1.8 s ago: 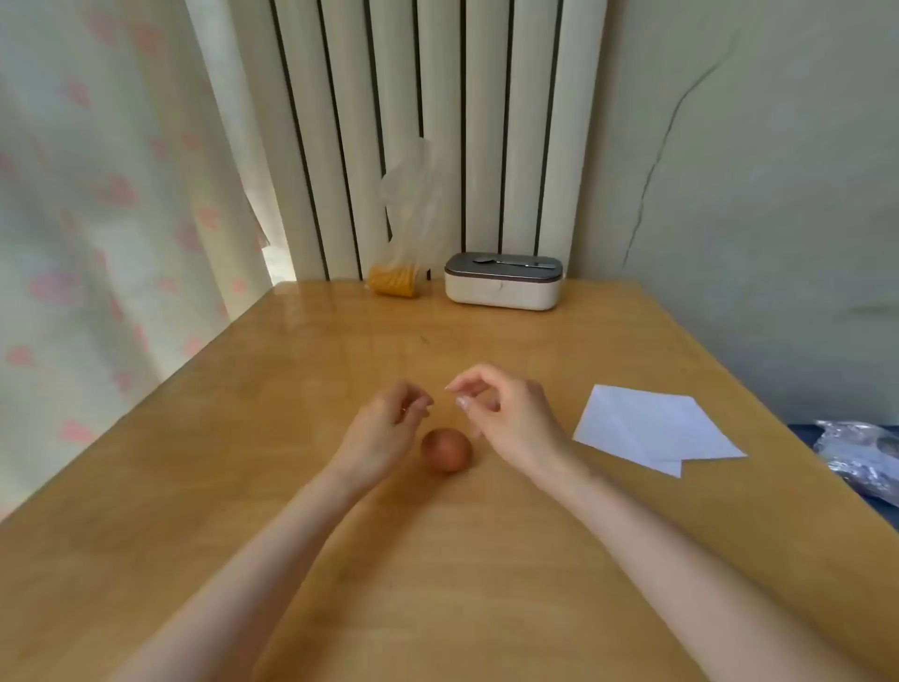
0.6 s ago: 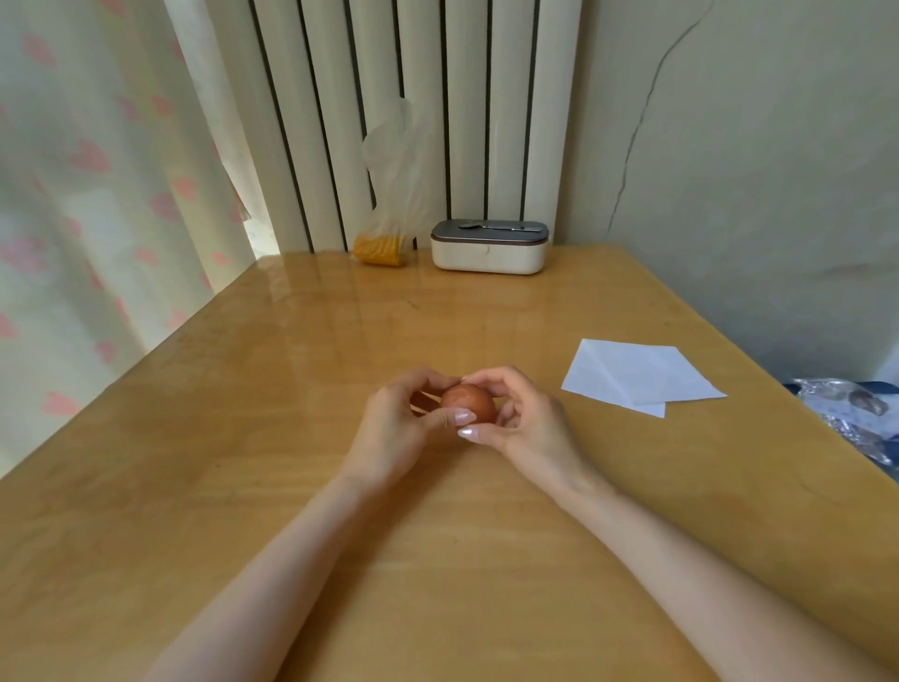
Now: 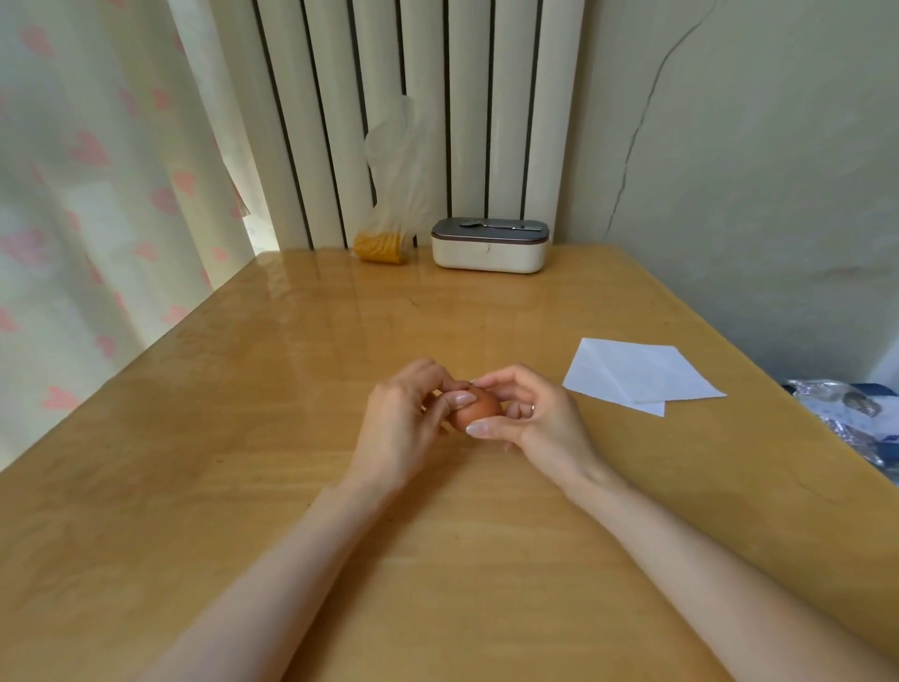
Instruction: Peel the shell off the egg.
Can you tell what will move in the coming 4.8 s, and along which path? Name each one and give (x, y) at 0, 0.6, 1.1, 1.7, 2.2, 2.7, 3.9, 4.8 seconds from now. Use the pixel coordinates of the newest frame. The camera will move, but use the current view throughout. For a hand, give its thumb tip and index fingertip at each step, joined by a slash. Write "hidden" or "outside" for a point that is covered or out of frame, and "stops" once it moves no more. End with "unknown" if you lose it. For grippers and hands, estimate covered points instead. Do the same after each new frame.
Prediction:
brown boiled egg: (475, 409) (478, 408) (477, 408) (469, 410) (466, 412) (471, 409) (673, 360) (664, 359)
brown eggshell pieces: hidden hidden hidden hidden hidden (438, 392) (618, 359) (619, 367)
left hand: (466, 390)/(460, 400) (468, 379)/(467, 388) (462, 375)/(461, 385) (452, 371)/(445, 385) (445, 370)/(443, 382) (441, 379)/(446, 396) (613, 347)/(619, 356) (616, 367)/(572, 336)
right hand: (466, 432)/(472, 391) (470, 423)/(474, 387) (465, 420)/(467, 382) (457, 422)/(462, 385) (459, 428)/(460, 387) (473, 432)/(463, 385) (668, 366)/(666, 338) (657, 365)/(654, 336)

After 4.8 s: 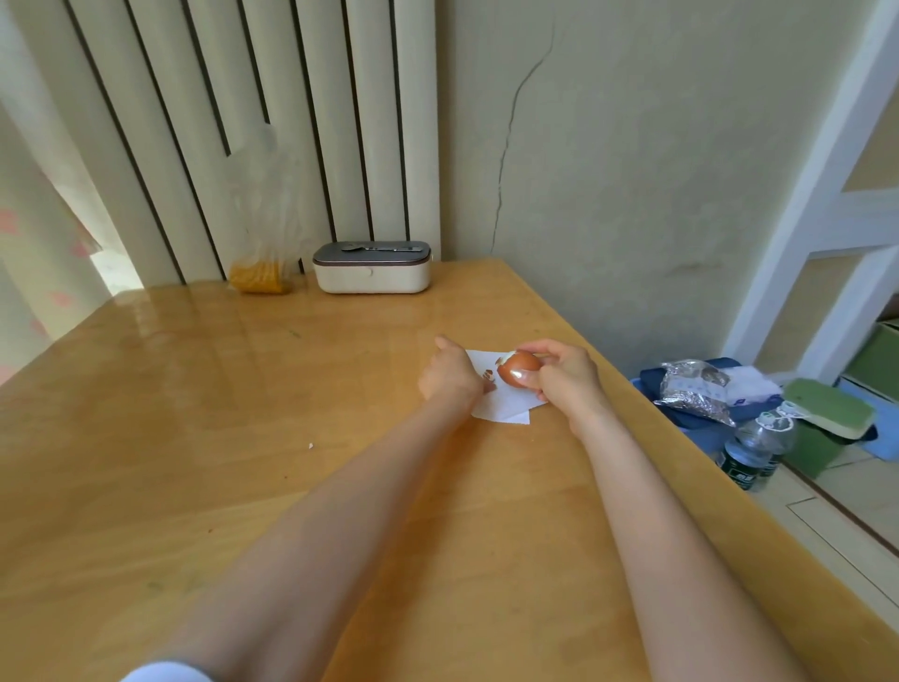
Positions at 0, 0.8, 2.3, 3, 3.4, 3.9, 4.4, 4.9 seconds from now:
brown boiled egg: (521, 368) (410, 423) (409, 428) (406, 425) (399, 430) (398, 441) (391, 447) (377, 465)
white paper napkins: (501, 389) (394, 487) (378, 518) (378, 518) (378, 518) (377, 522) (357, 505) (347, 500)
brown eggshell pieces: (487, 380) (369, 469) (365, 498) (365, 498) (365, 498) (365, 498) (347, 486) (336, 480)
left hand: (488, 379)/(447, 354) (371, 477)/(320, 438) (303, 439)/(309, 435) (309, 424)/(302, 419) (302, 419)/(297, 415) (344, 470)/(347, 454) (332, 460)/(320, 450) (320, 452)/(318, 442)
right hand: (518, 374)/(515, 347) (411, 432)/(391, 403) (406, 438)/(393, 412) (406, 435)/(393, 405) (400, 444)/(385, 410) (399, 460)/(380, 424) (387, 491)/(368, 432) (380, 508)/(362, 459)

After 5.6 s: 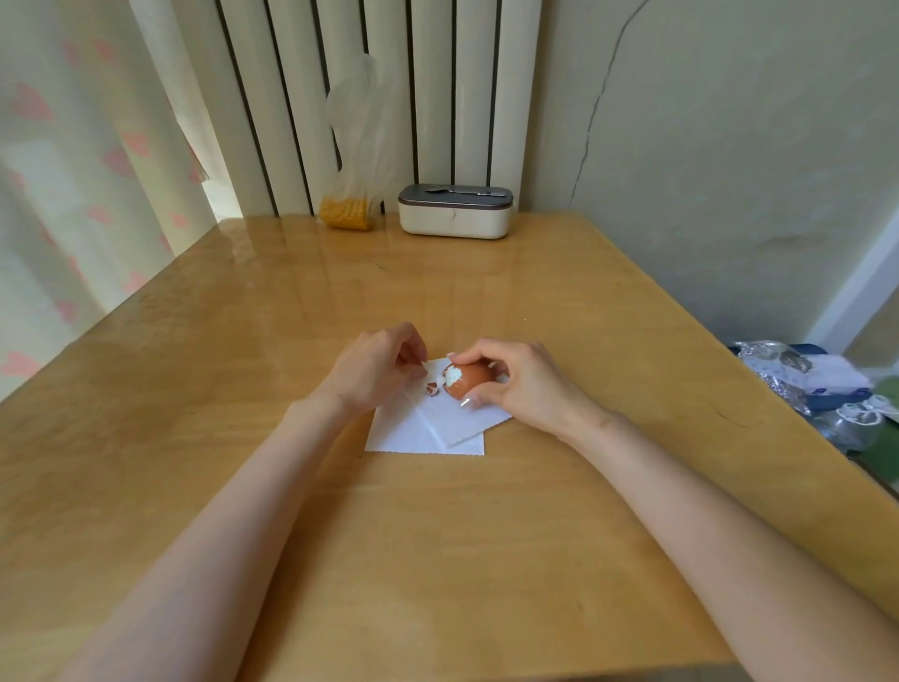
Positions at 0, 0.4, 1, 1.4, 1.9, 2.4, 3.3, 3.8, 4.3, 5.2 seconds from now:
brown boiled egg: (468, 381) (466, 376) (468, 378) (467, 370) (461, 380) (462, 367) (471, 358) (474, 354) (470, 359) (482, 348)
left hand: (415, 372)/(420, 360) (415, 368)/(423, 360) (417, 358)/(419, 361) (419, 355)/(421, 359) (421, 354)/(421, 361) (417, 354)/(423, 359) (422, 353)/(450, 335) (482, 374)/(468, 335) (464, 339)/(465, 339) (441, 342)/(434, 343)
right hand: (463, 403)/(450, 367) (463, 385)/(446, 348) (461, 396)/(449, 350) (461, 376)/(448, 330) (457, 397)/(446, 357) (455, 383)/(449, 347) (462, 359)/(470, 343) (474, 352)/(462, 346) (472, 343)/(460, 357) (490, 343)/(474, 334)

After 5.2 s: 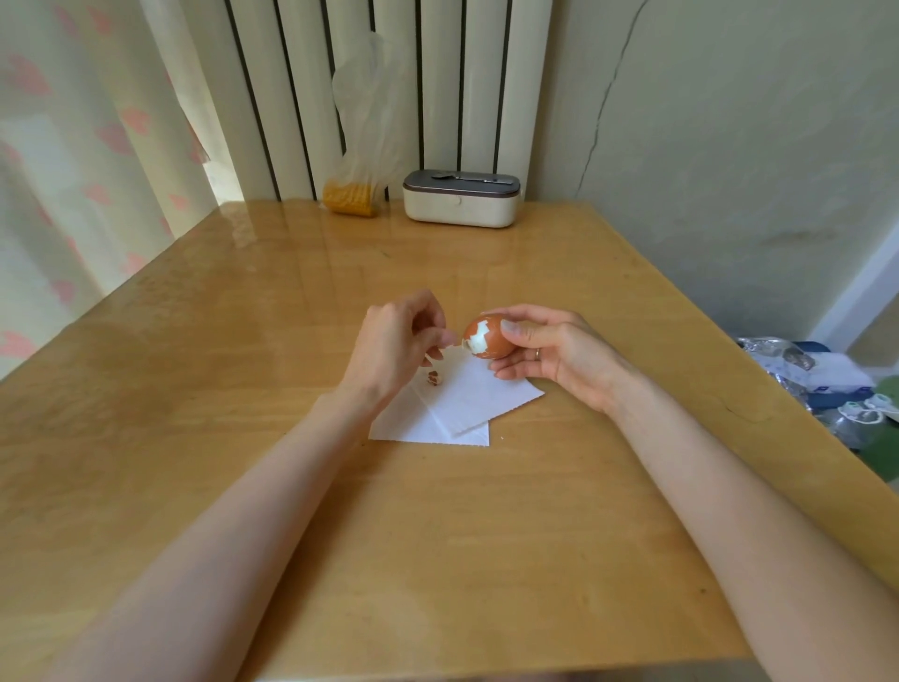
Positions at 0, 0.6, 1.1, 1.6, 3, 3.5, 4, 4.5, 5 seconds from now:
left hand: (446, 331)/(439, 332) (466, 322)/(471, 321) (463, 314)/(459, 317) (439, 330)/(448, 338) (472, 316)/(467, 317) (427, 326)/(437, 335) (479, 334)/(470, 325) (467, 329)/(469, 329) (465, 322)/(467, 327)
right hand: (497, 332)/(481, 323) (498, 331)/(480, 324) (494, 335)/(479, 325) (501, 351)/(481, 321) (491, 345)/(474, 334) (501, 367)/(480, 328) (497, 353)/(485, 321) (488, 345)/(475, 326) (492, 340)/(476, 319)

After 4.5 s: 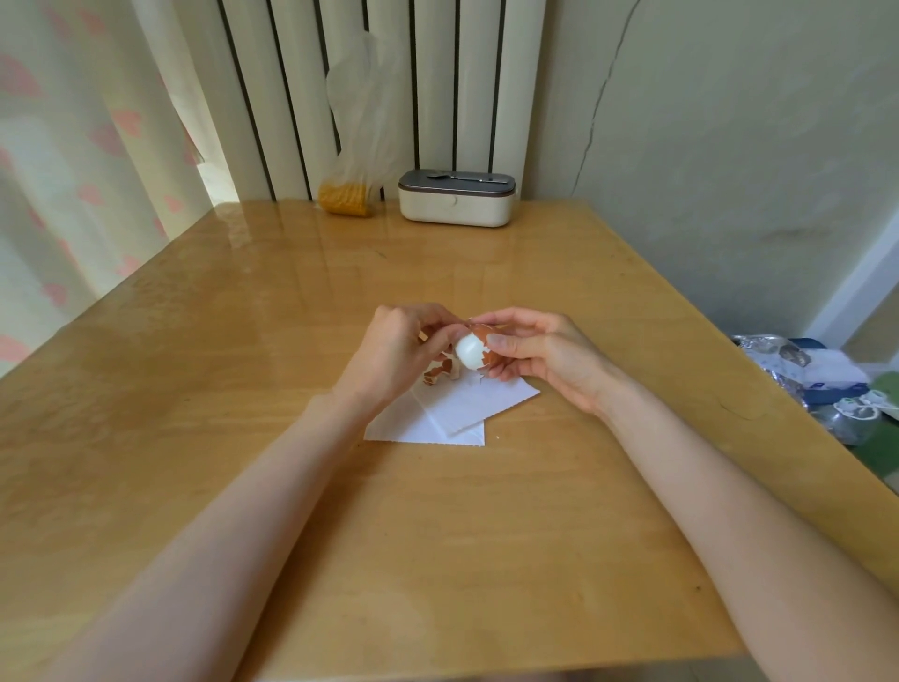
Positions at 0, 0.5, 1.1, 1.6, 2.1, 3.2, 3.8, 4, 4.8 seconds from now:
left hand: (462, 329)/(464, 329) (460, 322)/(462, 327) (433, 324)/(429, 332) (452, 348)/(455, 344) (495, 352)/(485, 325) (457, 312)/(448, 318) (447, 339)/(453, 340) (451, 328)/(443, 337) (465, 323)/(466, 336)
right hand: (483, 345)/(470, 326) (487, 340)/(470, 319) (501, 353)/(478, 316) (497, 350)/(479, 308) (489, 343)/(476, 330) (488, 343)/(469, 323) (498, 349)/(480, 317) (497, 342)/(478, 310) (487, 334)/(474, 323)

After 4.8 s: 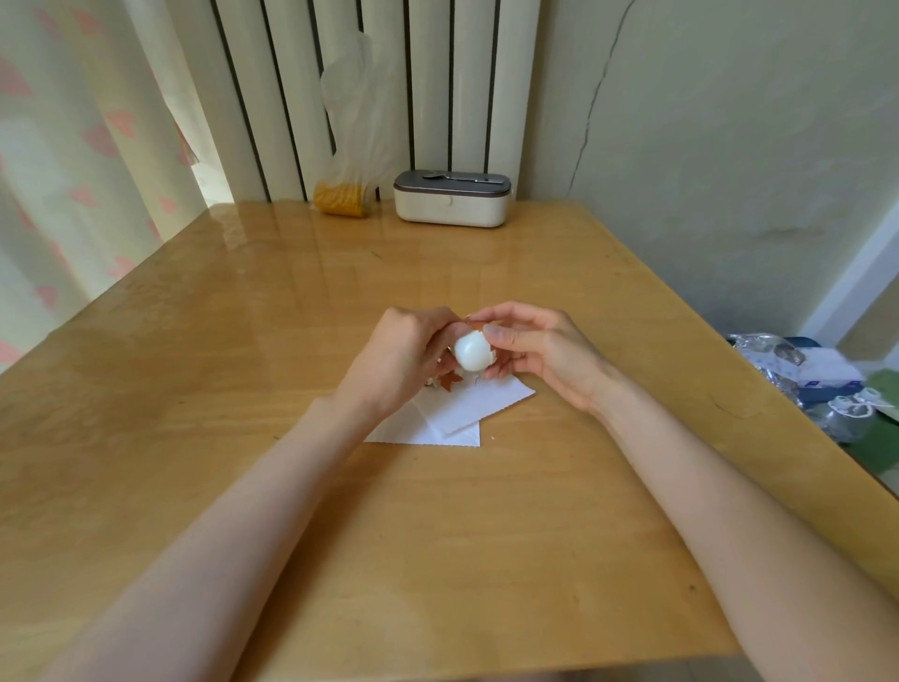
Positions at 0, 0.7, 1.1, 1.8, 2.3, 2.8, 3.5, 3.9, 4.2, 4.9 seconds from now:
brown boiled egg: (476, 350) (476, 350) (483, 331) (497, 310) (505, 307) (496, 309) (494, 316) (488, 323) (481, 318) (475, 339)
left hand: (460, 324)/(461, 337) (436, 311)/(428, 328) (423, 324)/(419, 342) (447, 346)/(462, 348) (465, 350)/(463, 362) (451, 359)/(473, 360) (476, 332)/(457, 321) (474, 313)/(469, 321) (475, 317)/(465, 309) (460, 323)/(449, 336)
right hand: (482, 335)/(469, 324) (488, 358)/(472, 326) (496, 343)/(475, 308) (498, 330)/(504, 290) (497, 332)/(503, 291) (496, 330)/(494, 297) (491, 345)/(476, 290) (488, 361)/(483, 303) (481, 353)/(478, 291) (460, 360)/(480, 331)

